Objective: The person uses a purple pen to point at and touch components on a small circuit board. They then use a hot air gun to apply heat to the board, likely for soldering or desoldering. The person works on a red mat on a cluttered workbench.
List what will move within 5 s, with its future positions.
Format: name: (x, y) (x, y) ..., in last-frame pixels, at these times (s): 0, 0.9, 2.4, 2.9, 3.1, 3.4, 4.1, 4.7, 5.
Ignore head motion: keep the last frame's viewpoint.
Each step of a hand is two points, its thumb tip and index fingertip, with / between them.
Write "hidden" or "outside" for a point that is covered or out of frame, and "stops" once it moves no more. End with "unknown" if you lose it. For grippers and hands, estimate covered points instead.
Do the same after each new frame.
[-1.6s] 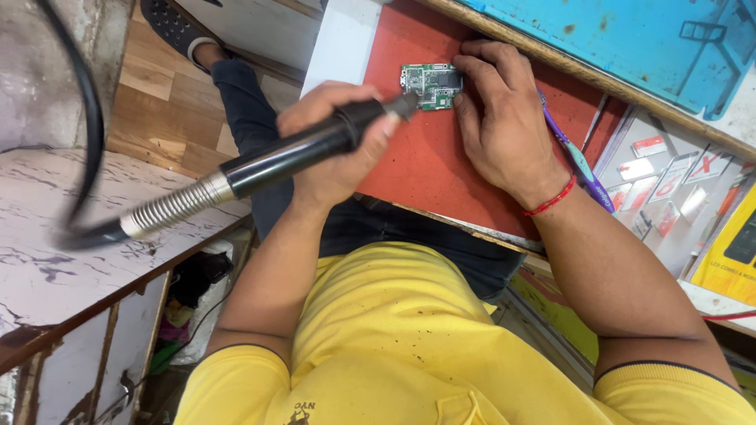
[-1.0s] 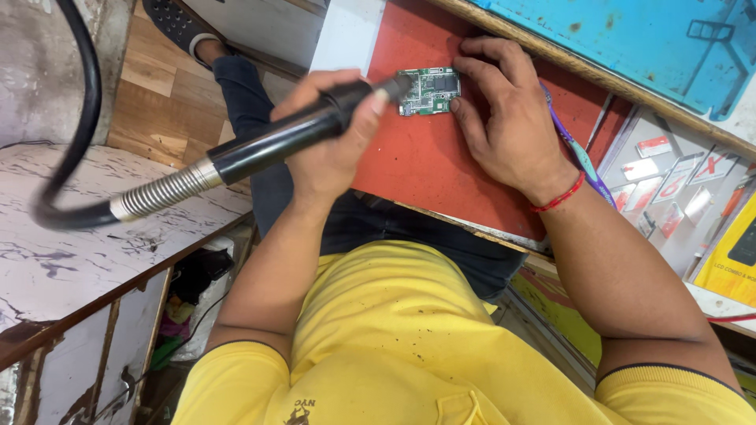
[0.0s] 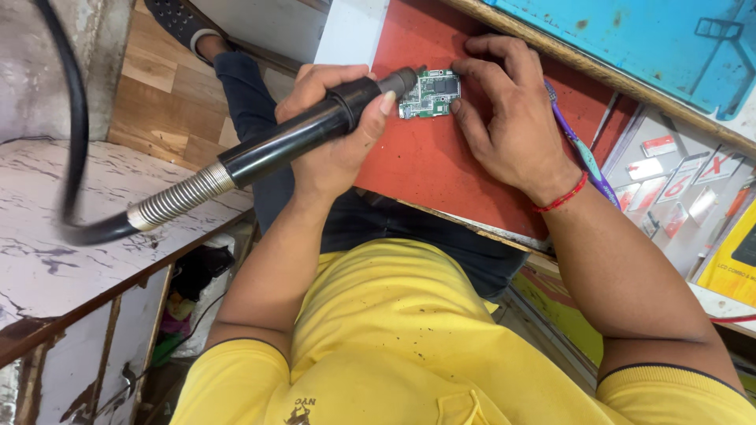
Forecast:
black hot air gun: (274, 146) (254, 169) (238, 148) (246, 153) (247, 154) (263, 154) (262, 153) (289, 160) (287, 160)
left hand: (392, 97)/(365, 72) (358, 98)/(333, 76) (363, 108)/(342, 82) (370, 110)/(345, 84) (368, 103)/(342, 80) (383, 130)/(362, 101) (388, 114)/(356, 78) (406, 145)/(386, 102) (408, 146)/(384, 102)
right hand: (455, 105)/(458, 67) (462, 107)/(467, 65) (464, 116)/(451, 66) (459, 113)/(463, 59) (458, 112)/(463, 60) (458, 114)/(463, 60) (453, 121)/(451, 67) stops

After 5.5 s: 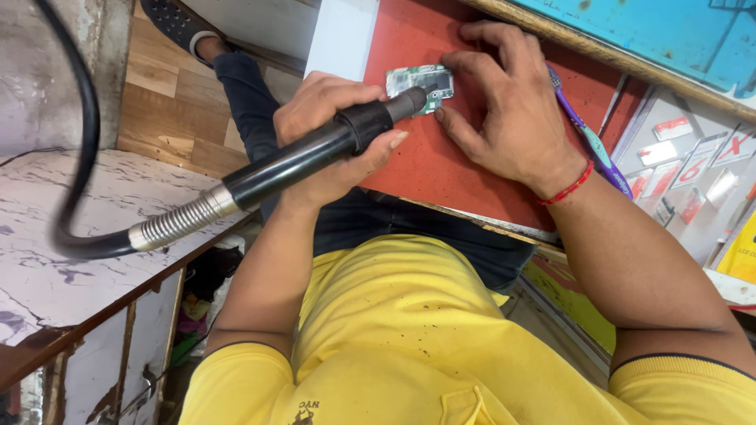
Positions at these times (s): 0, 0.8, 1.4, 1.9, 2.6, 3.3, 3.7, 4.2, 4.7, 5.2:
black hot air gun: (281, 168) (268, 146) (265, 143) (276, 143) (238, 157) (255, 145) (271, 156) (268, 152) (256, 156) (258, 158)
left hand: (401, 136)/(375, 95) (391, 129)/(370, 93) (387, 99)/(350, 62) (397, 114)/(368, 77) (360, 109)/(334, 78) (375, 100)/(344, 73) (387, 119)/(360, 90) (386, 110)/(357, 90) (373, 99)/(338, 73) (377, 105)/(340, 78)
right hand: (447, 115)/(454, 65) (455, 106)/(445, 71) (457, 104)/(450, 69) (456, 104)/(455, 69) (460, 94)/(454, 57) (452, 108)/(439, 55) (454, 107)/(445, 53) (455, 106)/(448, 47) stops

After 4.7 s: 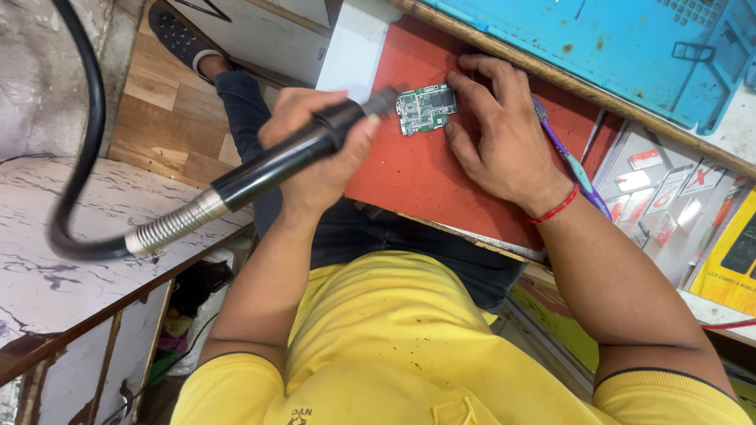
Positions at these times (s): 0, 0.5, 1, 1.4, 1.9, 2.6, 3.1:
black hot air gun: (266, 169) (267, 170) (289, 166) (301, 170) (328, 203) outside outside
small green circuit board: (426, 109) (425, 109) (415, 117) (416, 119) (404, 115) stops
left hand: (377, 121)/(346, 96) (380, 126)/(347, 101) (398, 141)/(374, 114) (408, 162)/(383, 118) (423, 203)/(393, 130) outside outside
right hand: (452, 129)/(452, 78) (450, 129)/(451, 78) (445, 138)/(441, 88) (444, 142)/(440, 93) (420, 171)/(410, 109) (431, 137)/(460, 72) (431, 145)/(455, 86)

